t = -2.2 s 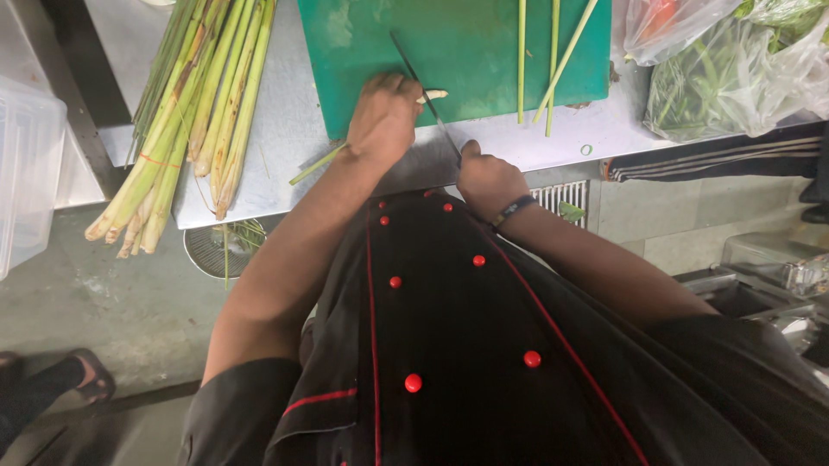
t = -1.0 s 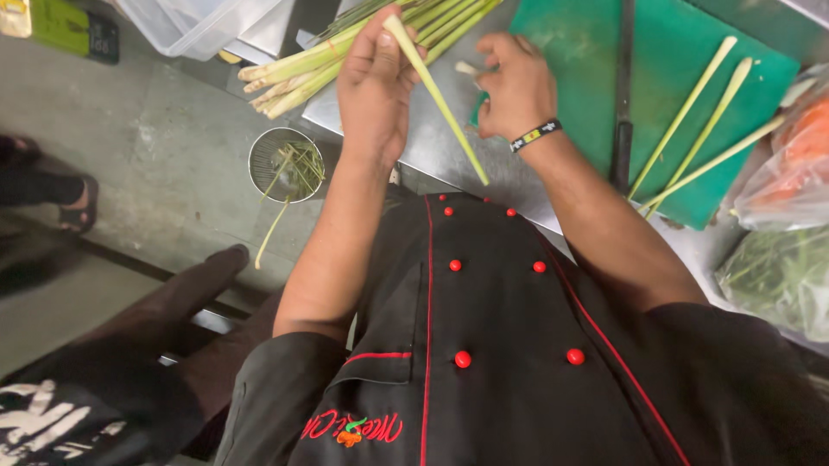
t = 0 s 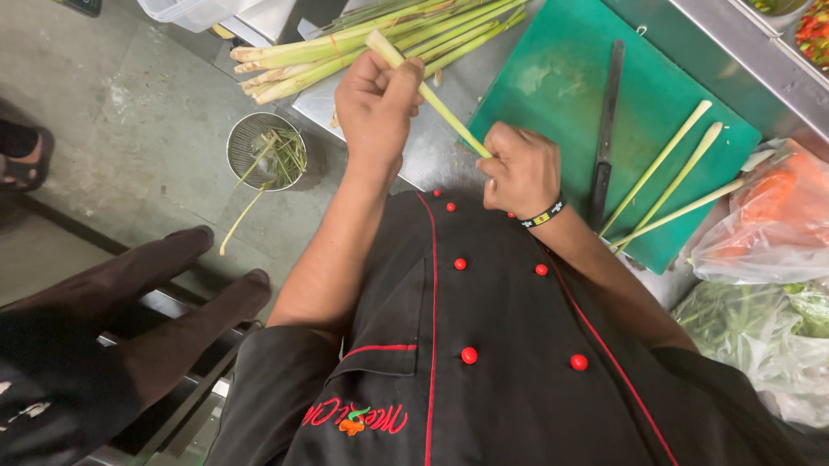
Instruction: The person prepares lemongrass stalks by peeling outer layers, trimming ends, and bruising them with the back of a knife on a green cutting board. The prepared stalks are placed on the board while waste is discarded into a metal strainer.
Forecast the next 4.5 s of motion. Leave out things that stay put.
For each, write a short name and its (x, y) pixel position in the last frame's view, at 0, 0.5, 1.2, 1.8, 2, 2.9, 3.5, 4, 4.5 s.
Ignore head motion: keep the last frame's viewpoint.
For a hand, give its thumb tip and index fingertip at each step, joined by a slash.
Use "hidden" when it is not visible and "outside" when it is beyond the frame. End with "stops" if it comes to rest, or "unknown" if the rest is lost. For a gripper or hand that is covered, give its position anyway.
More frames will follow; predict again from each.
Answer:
slim pale lemongrass stalk: (438, 106) (437, 107) (454, 153) (436, 290) (406, 338) (353, 428) (348, 427) (345, 442) (343, 437)
left hand: (413, 62)/(412, 70) (413, 58)/(414, 73) (422, 137)/(432, 127) (400, 274)/(393, 260) (371, 343)/(364, 333) (328, 434)/(327, 434) (335, 434)/(332, 425) (322, 448)/(325, 436) (328, 444)/(327, 435)
right hand: (487, 164)/(500, 159) (491, 164)/(497, 156) (460, 152)/(467, 155) (435, 283)/(436, 277) (413, 323)/(410, 322) (374, 426)/(369, 425) (368, 445)/(353, 443) (366, 443)/(357, 443) (368, 438)/(360, 439)

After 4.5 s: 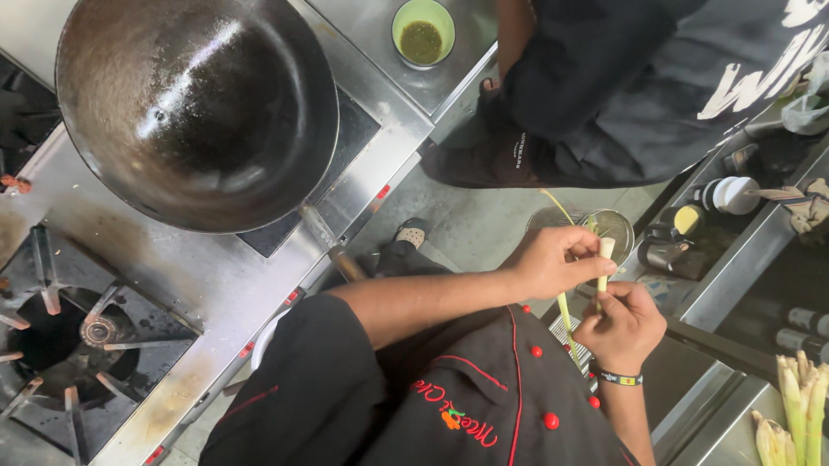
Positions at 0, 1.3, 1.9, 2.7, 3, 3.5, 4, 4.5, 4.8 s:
slim pale lemongrass stalk: (602, 274) (626, 242) (735, 131) outside outside outside outside stops
thin lemongrass peel: (565, 311) (598, 293) (668, 211) hidden hidden hidden hidden hidden hidden
left hand: (610, 268)/(605, 255) (598, 189)/(603, 183) (635, 80)/(630, 70) outside outside outside outside outside outside
right hand: (599, 300)/(599, 292) (676, 241)/(684, 229) (800, 132)/outside outside outside outside outside outside outside

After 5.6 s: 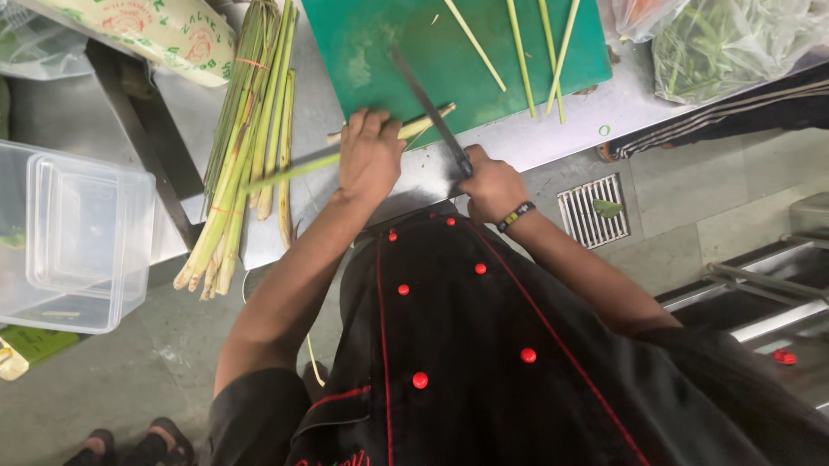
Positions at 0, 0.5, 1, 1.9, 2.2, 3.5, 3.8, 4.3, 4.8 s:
black-handled knife: (434, 116) (421, 116) (422, 126) (415, 115) (422, 134) (414, 128) (435, 151) (450, 84) (388, 51)
green lemongrass stalk: (347, 153) (357, 163) (354, 162) (353, 163) (351, 164) (353, 165) (354, 171) (327, 190) (275, 246)
brownish lemongrass root end: hidden hidden hidden hidden hidden hidden hidden (414, 99) (384, 126)
left hand: (403, 144)/(399, 122) (414, 141)/(414, 123) (414, 142)/(413, 119) (413, 144)/(411, 124) (412, 145)/(411, 123) (409, 140)/(405, 124) (409, 140)/(405, 125) (392, 149)/(383, 128) (242, 210)/(251, 190)
right hand: (478, 201)/(464, 195) (464, 190)/(452, 181) (460, 175)/(467, 166) (459, 188)/(449, 181) (470, 193)/(474, 178) (460, 189)/(461, 171) (473, 196)/(470, 174) (470, 167)/(472, 123) (402, 127)/(391, 118)

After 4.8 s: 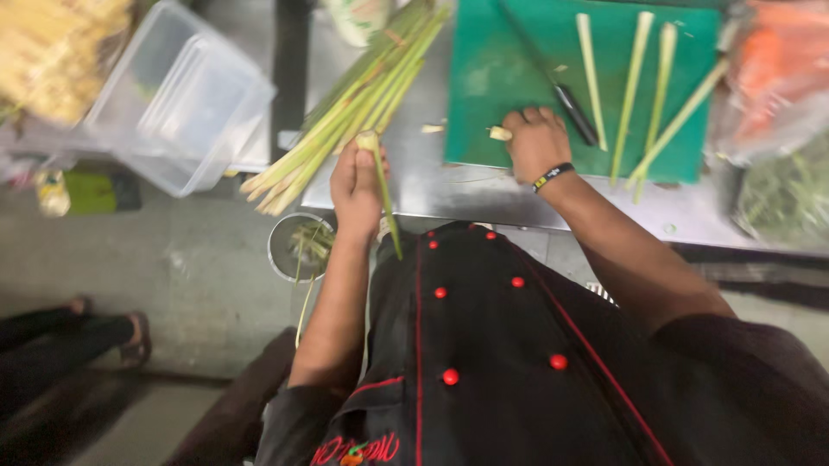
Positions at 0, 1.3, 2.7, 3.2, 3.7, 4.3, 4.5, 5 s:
black-handled knife: (549, 75) (549, 75) (549, 75) (549, 75) (551, 70) (552, 113) (568, 125) (560, 117)
green lemongrass stalk: (382, 192) (375, 161) (410, 122) (614, 110) (655, 102) stops
thick green lemongrass stalk: hidden hidden hidden hidden (372, 121) (387, 92) (455, 112) (455, 146)
brownish lemongrass root end: (500, 133) hidden (405, 119) stops
left hand: (367, 149)/(378, 137) (373, 116)/(372, 109) (345, 62)/(351, 62) (377, 155)/(370, 147) (351, 171)/(343, 158) (464, 123)/(471, 111) (533, 138)/(545, 118) (501, 135)/(516, 125)
right hand: (513, 141)/(508, 130) (412, 152)/(402, 148) (479, 154)/(465, 154) (601, 188)/(604, 170) (551, 153)/(563, 114) (554, 179)/(547, 161) (562, 208)/(552, 201) (543, 203)/(538, 192)

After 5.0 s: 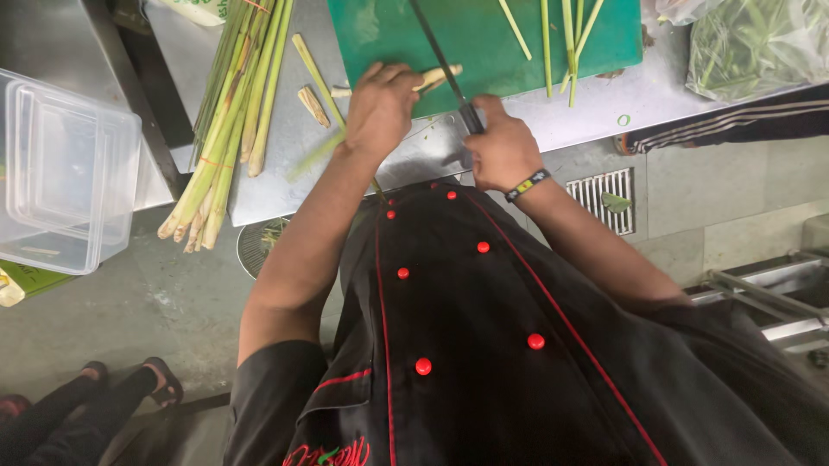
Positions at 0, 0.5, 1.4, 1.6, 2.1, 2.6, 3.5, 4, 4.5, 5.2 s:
black-handled knife: (449, 75) (441, 82) (443, 69) (443, 84) (201, 144) stops
thick green lemongrass stalk: (369, 123) (373, 126) (364, 133) (362, 143) (287, 143) (290, 152) (339, 137) (332, 139) (327, 148) (319, 152)
yellow-green lemongrass sheath: hidden hidden hidden hidden hidden hidden (139, 227) (121, 245) stops
left hand: (411, 98)/(421, 82) (415, 101)/(421, 82) (407, 99)/(410, 72) (373, 95)/(368, 65) (238, 109)/(214, 82) (206, 123)/(230, 116) (185, 94)/(185, 95) (252, 96)/(260, 85) (241, 101)/(252, 102) (248, 117)/(251, 118)
right hand: (480, 158)/(471, 147) (488, 161)/(493, 140) (480, 179)/(476, 170) (471, 178)/(468, 171) (377, 162)/(362, 145) (332, 170)/(315, 170) (356, 149)/(332, 135) (364, 140)/(354, 146) (391, 174)/(377, 169) (387, 184)/(379, 176)

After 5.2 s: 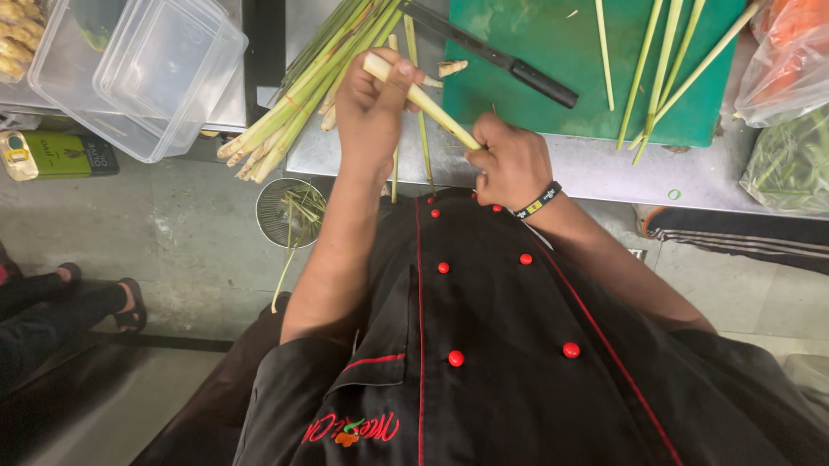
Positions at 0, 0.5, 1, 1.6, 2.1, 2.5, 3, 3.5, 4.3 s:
black-handled knife: (495, 57) (495, 57) (495, 57) (495, 57) (495, 57) (495, 57) (495, 57) (495, 57) (565, 70)
thick green lemongrass stalk: (443, 119) (442, 128) (452, 136) (483, 142) (489, 161) (474, 165) (320, 149) (352, 127) (426, 142)
wide pale lemongrass sheath: hidden hidden hidden hidden hidden (514, 149) (519, 64) (400, 39) (400, 39)
left hand: (407, 63)/(405, 66) (417, 81)/(431, 76) (464, 130)/(452, 116) (499, 160)/(481, 121) (521, 177)/(505, 138) (513, 171)/(489, 135) (200, 83)/(252, 75) (273, 69)/(307, 40) (475, 116)/(478, 104)
right hand: (482, 171)/(481, 161) (467, 173)/(473, 166) (469, 171)/(478, 162) (494, 158)/(498, 117) (515, 177)/(532, 169) (532, 158)/(543, 154) (579, 49)/(582, 15) (446, 197)/(435, 192) (543, 160)/(538, 148)

